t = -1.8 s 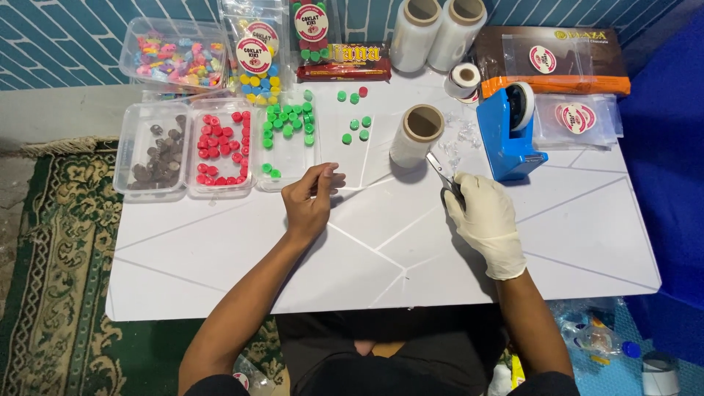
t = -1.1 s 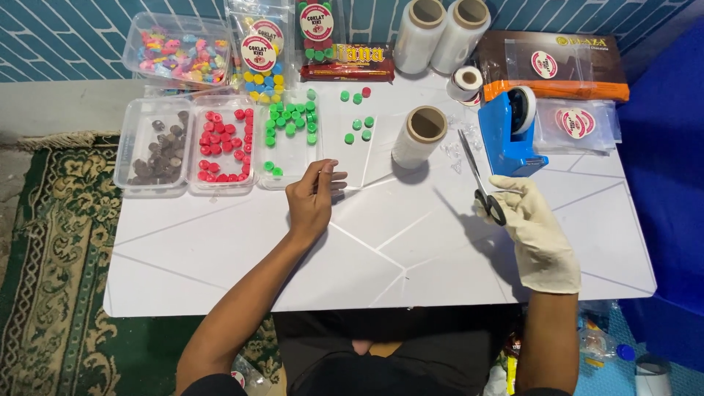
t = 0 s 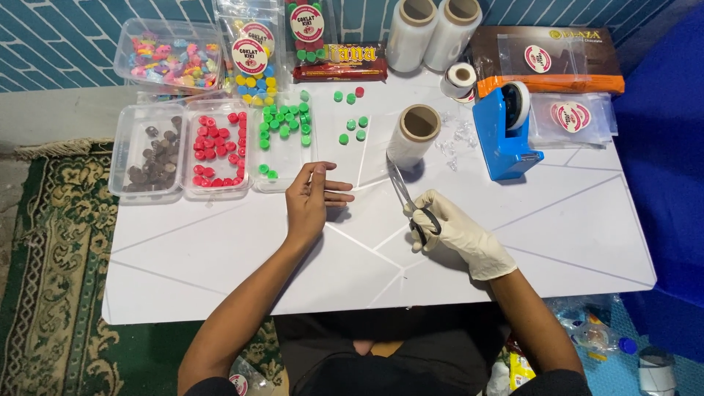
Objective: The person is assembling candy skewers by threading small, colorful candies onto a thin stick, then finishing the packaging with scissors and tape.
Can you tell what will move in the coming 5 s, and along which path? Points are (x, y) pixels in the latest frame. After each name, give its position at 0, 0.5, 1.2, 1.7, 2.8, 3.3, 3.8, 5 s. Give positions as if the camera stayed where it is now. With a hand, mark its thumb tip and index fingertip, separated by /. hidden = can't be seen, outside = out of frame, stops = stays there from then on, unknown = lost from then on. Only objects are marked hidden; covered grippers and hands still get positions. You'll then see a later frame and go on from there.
black-handled scissors: (410, 205) (417, 210) (411, 208) (411, 201) (407, 184) (423, 183) (423, 119) (387, 239)
roll of clear plastic wrap: (414, 136) (414, 136) (414, 136) (414, 136) (414, 136) (414, 136) (406, 121) (410, 104)
clear plastic wrap piece: (361, 168) (360, 168) (360, 167) (360, 167) (361, 171) (355, 177) (357, 196) (353, 198)
left hand: (317, 166)/(333, 169) (315, 164)/(332, 167) (315, 162)/(330, 167) (315, 162)/(330, 167) (317, 165)/(332, 170) (312, 160)/(326, 167) (333, 175)/(342, 186) (334, 176)/(351, 186)
right hand: (412, 211)/(414, 210) (416, 221)/(419, 212) (405, 228)/(413, 211) (407, 211)/(411, 200) (399, 195)/(400, 184) (405, 214)/(423, 171) (410, 132)/(447, 93) (376, 243)/(390, 251)

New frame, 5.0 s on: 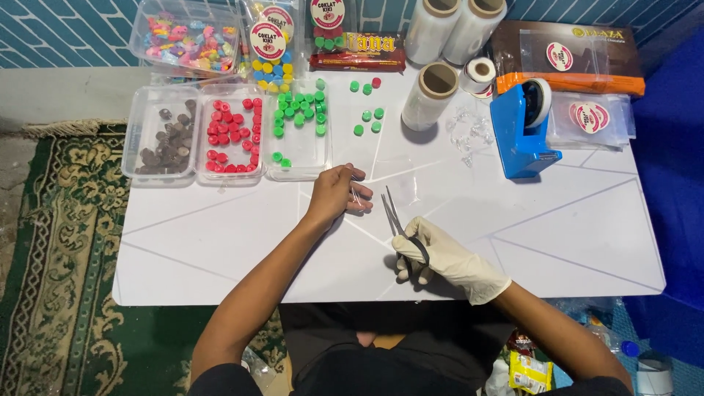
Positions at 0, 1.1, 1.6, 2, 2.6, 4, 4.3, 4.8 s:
black-handled scissors: (400, 232) (397, 222) (393, 210) (394, 208) (393, 200) (452, 185) (456, 179) (456, 179)
clear plastic wrap piece: (366, 189) (366, 187) (360, 189) (359, 193) (358, 194) (371, 202) (377, 200) (377, 187)
left hand: (349, 167)/(364, 178) (348, 169)/(363, 180) (350, 168)/(365, 181) (350, 169)/(364, 180) (350, 170)/(363, 180) (363, 171)/(383, 171) (372, 177)/(389, 171) (367, 174)/(374, 176)
right hand: (390, 236)/(402, 244) (380, 228)/(400, 232) (382, 208)/(396, 221) (384, 205)/(397, 220) (377, 198)/(398, 212) (449, 216)/(463, 203) (420, 189)/(412, 184) (387, 168)/(386, 176)

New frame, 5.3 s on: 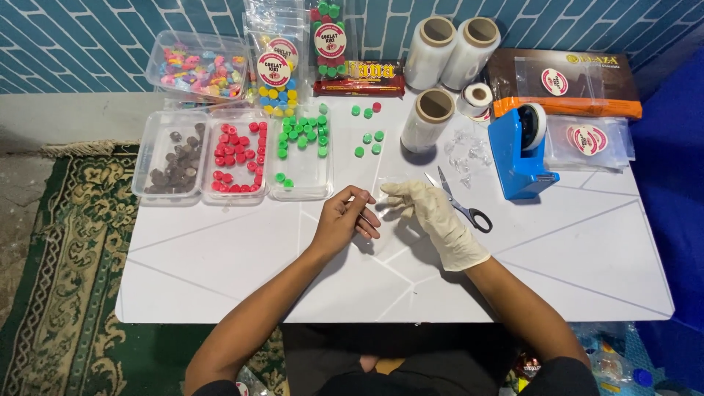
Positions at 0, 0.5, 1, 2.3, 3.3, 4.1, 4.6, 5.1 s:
clear plastic wrap piece: (376, 209) (376, 210) (375, 211) (378, 214) (390, 202) stops
left hand: (365, 193)/(372, 202) (363, 192)/(370, 201) (362, 193)/(369, 203) (366, 197)/(373, 208) (337, 177)/(334, 172) (315, 177)/(297, 183) (317, 176)/(300, 177) (310, 170)/(307, 165)
right hand: (398, 182)/(380, 187) (390, 198)/(383, 202) (388, 199)/(381, 202) (398, 197)/(386, 199) (404, 187)/(393, 190) stops

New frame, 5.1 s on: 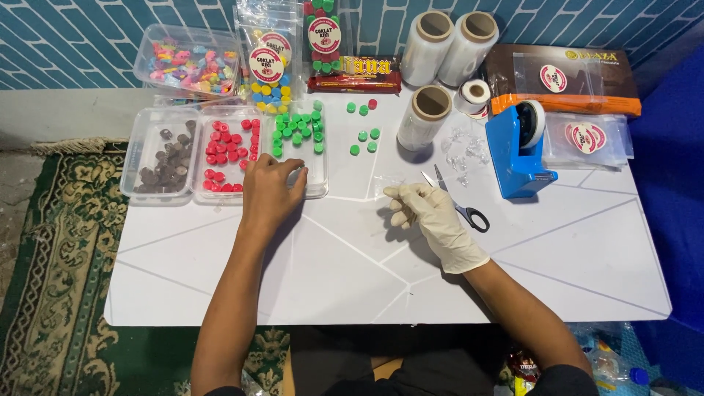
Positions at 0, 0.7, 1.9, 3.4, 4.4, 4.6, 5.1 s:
round green candy: hidden (353, 185) (381, 209) (380, 208) (382, 202) (382, 202) (382, 196)
left hand: (303, 170)/(301, 166) (356, 196)/(351, 177) (380, 214)/(383, 203) (385, 219)/(390, 213) (376, 207)/(379, 202) (373, 212)/(378, 207) (387, 216)/(365, 184)
right hand: (400, 188)/(391, 190) (397, 189)/(386, 191) (388, 199)/(381, 202) (381, 210)/(375, 204) (379, 206)/(384, 175) (376, 205)/(379, 177) (382, 198)/(384, 172)

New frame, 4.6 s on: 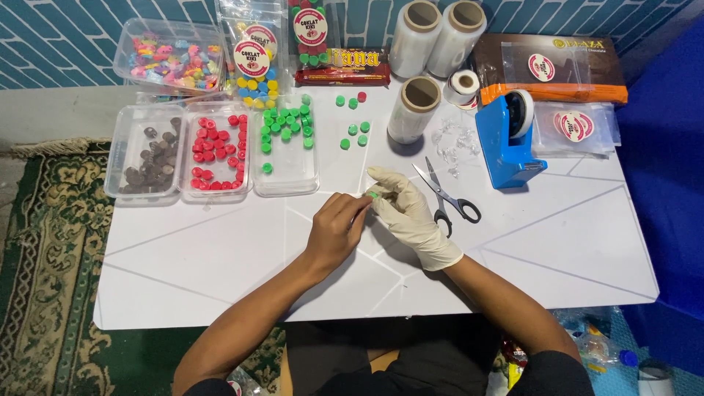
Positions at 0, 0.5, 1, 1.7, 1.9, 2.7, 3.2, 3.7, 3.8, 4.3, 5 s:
clear plastic wrap piece: (371, 199) (368, 195) (364, 199) (368, 196) (369, 196) (367, 198) (368, 198) (367, 199) (367, 198) (365, 197) (368, 214)
left hand: (365, 205)/(369, 201) (379, 210)/(356, 177) (368, 205)/(368, 193) (365, 208)/(372, 205) (369, 206)/(372, 201) (370, 204)/(361, 189) (364, 206)/(368, 202) (363, 203)/(364, 201) (358, 201)/(359, 199) (358, 199)/(359, 196) (364, 202)/(365, 200)

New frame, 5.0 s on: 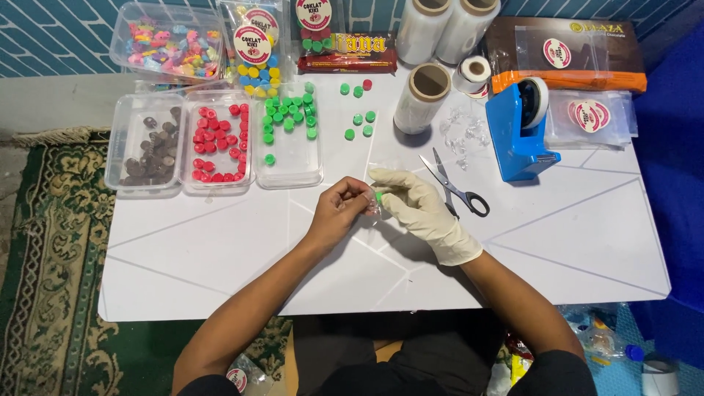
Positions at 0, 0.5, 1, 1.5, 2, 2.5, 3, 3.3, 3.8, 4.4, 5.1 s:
left hand: (370, 195)/(371, 192) (387, 206)/(387, 183) (368, 196)/(369, 187) (367, 204)/(363, 206) (371, 210)/(369, 215) (371, 204)/(368, 220) (375, 204)/(374, 214) (369, 202)/(372, 214) (368, 203)/(371, 218) (370, 205)/(370, 215) (367, 200)/(372, 214)
right hand: (378, 199)/(374, 174) (383, 189)/(386, 160) (379, 195)/(383, 164) (381, 194)/(373, 187) (377, 202)/(372, 194) (376, 213)/(372, 191) (381, 199)/(373, 190) (378, 207)/(372, 192) (376, 208)/(372, 198) (374, 205)/(368, 196) (380, 202)/(380, 185)

